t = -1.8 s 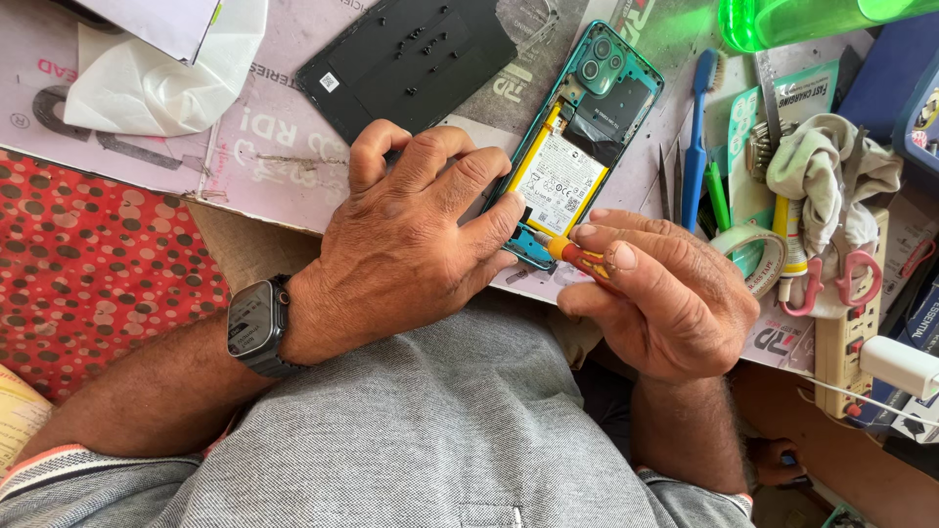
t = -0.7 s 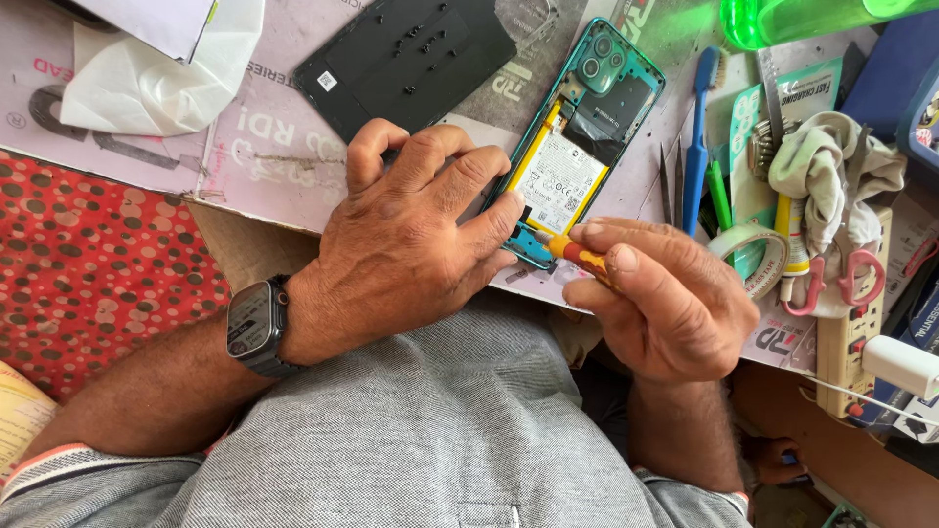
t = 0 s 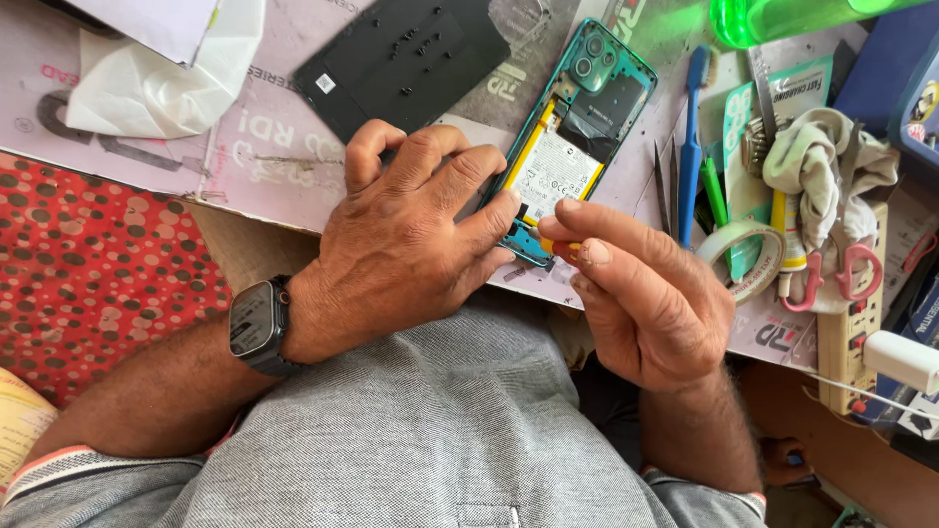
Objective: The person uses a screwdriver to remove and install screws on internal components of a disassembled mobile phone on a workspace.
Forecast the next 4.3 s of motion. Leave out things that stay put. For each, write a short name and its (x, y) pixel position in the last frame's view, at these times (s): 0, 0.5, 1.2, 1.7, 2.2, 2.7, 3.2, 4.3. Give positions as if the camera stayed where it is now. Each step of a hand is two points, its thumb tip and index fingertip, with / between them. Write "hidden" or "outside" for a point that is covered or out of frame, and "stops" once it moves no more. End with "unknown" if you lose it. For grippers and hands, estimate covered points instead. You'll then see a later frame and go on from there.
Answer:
red and yellow screwdriver: (574, 252) (578, 251) (574, 258) (577, 262) (581, 258) (647, 234) (548, 60) (661, 115)
opened teal mobile phone: (569, 144) (574, 144) (574, 146) (573, 148) (575, 145) (582, 152) (578, 170) (578, 170)
left hand: (506, 255)/(505, 196) (506, 252)/(513, 193) (515, 259)/(508, 194) (511, 261)/(507, 198) (516, 263)/(506, 196) (507, 276)/(514, 206) (401, 194)/(362, 116) (455, 177)/(437, 142)
right hand: (581, 272)/(594, 240) (583, 269)/(596, 238) (567, 275)/(594, 245) (554, 276)/(595, 249) (558, 270)/(602, 239) (630, 252)/(729, 200) (533, 72)/outside (666, 120)/(792, 46)

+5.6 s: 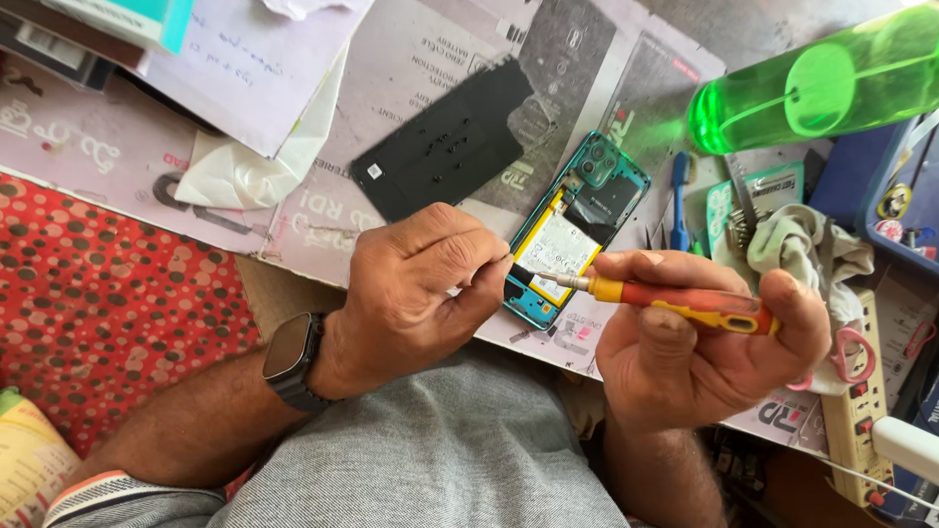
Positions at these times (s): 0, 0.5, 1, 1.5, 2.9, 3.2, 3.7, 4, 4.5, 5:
red and yellow screwdriver: (660, 299) (626, 279) (619, 275) (614, 272) (655, 263) (647, 288) (633, 279) (626, 277) stops
tiny black screw: hidden (510, 257) (508, 256) (509, 257) (535, 271) (535, 277) (530, 273) (525, 271) stops
left hand: (504, 257)/(500, 247) (508, 258)/(501, 251) (511, 256)/(501, 251) (512, 257)/(502, 252) (527, 277)/(517, 268) (527, 276)/(514, 270) (529, 279)/(516, 269) (526, 279)/(516, 271) (525, 277)/(509, 271) (522, 277)/(511, 260)
right hand: (671, 315)/(775, 280) (630, 299)/(717, 259) (624, 297)/(706, 254) (619, 294)/(701, 252) (648, 274)/(659, 245) (670, 305)/(732, 266) (654, 293)/(707, 268) (647, 292)/(704, 265) stops

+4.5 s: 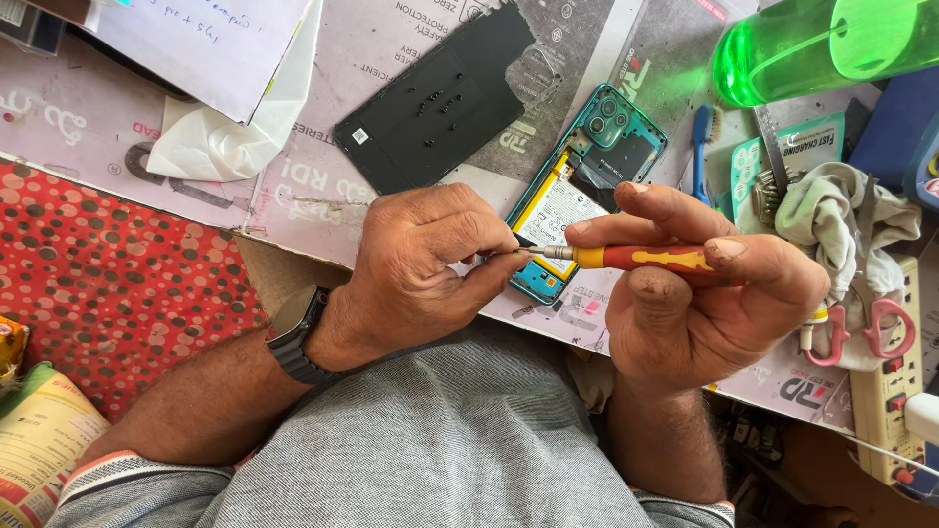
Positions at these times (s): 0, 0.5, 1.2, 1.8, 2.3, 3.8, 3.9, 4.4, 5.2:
red and yellow screwdriver: (634, 257) (636, 253) (657, 249) (652, 245) (646, 240) (537, 245) (536, 245) (525, 244) (580, 237)
opened teal mobile phone: (580, 195) (580, 195) (580, 195) (580, 195) (580, 195) (552, 188) (551, 188) (552, 187) (563, 194)
tiny black screw: (524, 248) (522, 246) (530, 245) (530, 245) (527, 245) (461, 234) (460, 234) (455, 234) (479, 259)
left hand: (525, 257)/(506, 252) (522, 257)/(509, 239) (521, 248)/(511, 241) (522, 251)/(513, 244) (521, 250)/(510, 247) (467, 285)/(463, 254) (467, 285)/(463, 254) (461, 285)/(461, 256) (470, 278)/(461, 245)
right hand: (653, 278)/(728, 243) (657, 274)/(727, 239) (680, 269)/(749, 221) (670, 257)/(735, 217) (664, 254)/(735, 209) (539, 261)/(571, 217) (537, 260)/(568, 216) (524, 267)/(553, 218) (603, 241)/(652, 194)

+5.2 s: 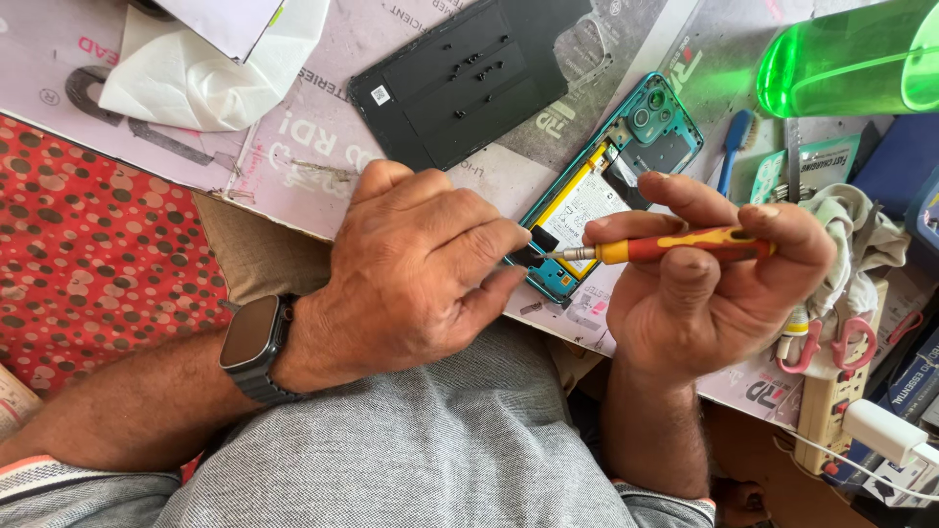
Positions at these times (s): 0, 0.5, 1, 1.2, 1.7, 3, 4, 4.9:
red and yellow screwdriver: (660, 248) (676, 250) (681, 271) (682, 268) (676, 272) (603, 287) (644, 272) (647, 275)
tiny black screw: (533, 255) (548, 260) (549, 263) (551, 262) (550, 263) (511, 236) (523, 260) (527, 264)
left hand: (516, 274)/(521, 239) (542, 272)/(538, 253) (547, 266)/(537, 255) (547, 266)/(539, 257) (547, 261)/(538, 256) (495, 283)/(501, 259) (520, 257)/(510, 252) (526, 263)/(519, 255)
right hand: (694, 259)/(753, 213) (709, 265)/(762, 218) (650, 268)/(766, 247) (652, 264)/(767, 245) (647, 272)/(767, 255) (572, 284)/(662, 285) (626, 276)/(722, 254) (637, 287)/(731, 254)

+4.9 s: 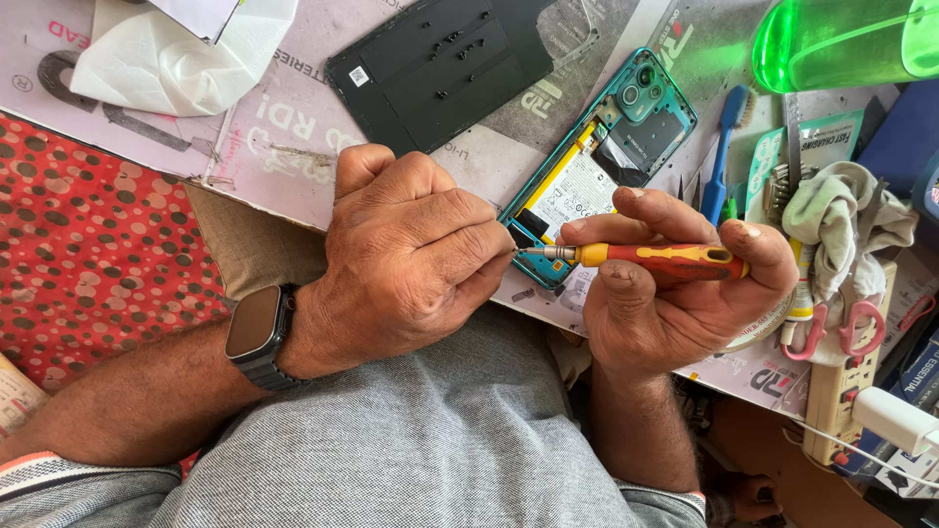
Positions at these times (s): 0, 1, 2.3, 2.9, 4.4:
red and yellow screwdriver: (640, 258) (635, 260) (616, 248) (599, 241) (596, 243)
tiny black screw: (518, 249) (513, 246) (513, 228) (502, 222) (502, 222)
left hand: (517, 248)/(508, 240) (517, 237)/(503, 237) (493, 263)/(488, 250) stops
right hand: (630, 270)/(725, 235) (617, 266)/(720, 239) (585, 252)/(695, 232) (566, 245)/(674, 214) (562, 248)/(666, 215)

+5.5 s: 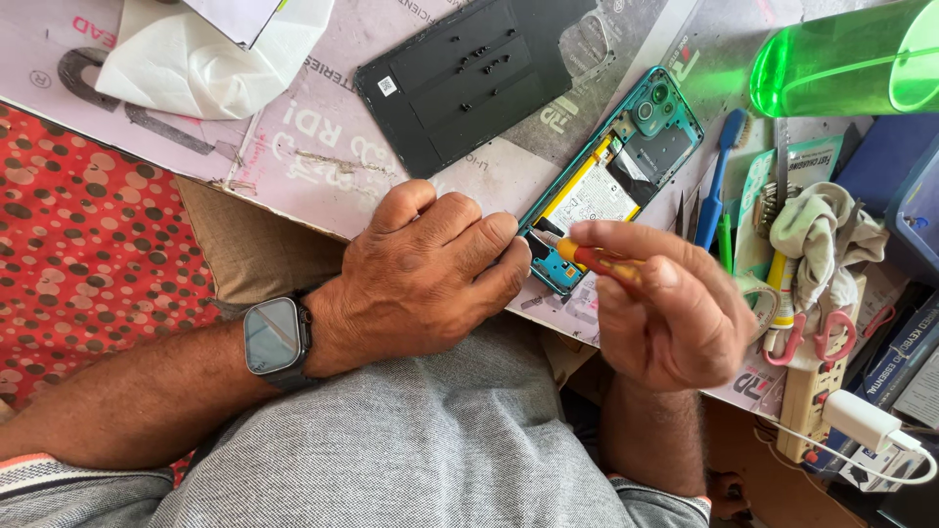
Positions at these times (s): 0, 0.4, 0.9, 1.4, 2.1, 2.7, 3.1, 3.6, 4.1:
red and yellow screwdriver: (602, 263) (609, 265) (611, 271) (618, 258) (620, 257) (624, 260) (619, 266) stops
tiny black screw: (528, 230) (534, 232) (544, 236) (552, 234) stops
right hand: (607, 282)/(655, 253) (609, 290)/(662, 253) (591, 301)/(659, 253) (611, 274)/(672, 239) (612, 274)/(675, 238) (601, 277)/(681, 239) (597, 299)/(668, 253) (620, 281)/(657, 252) (611, 299)/(655, 266)

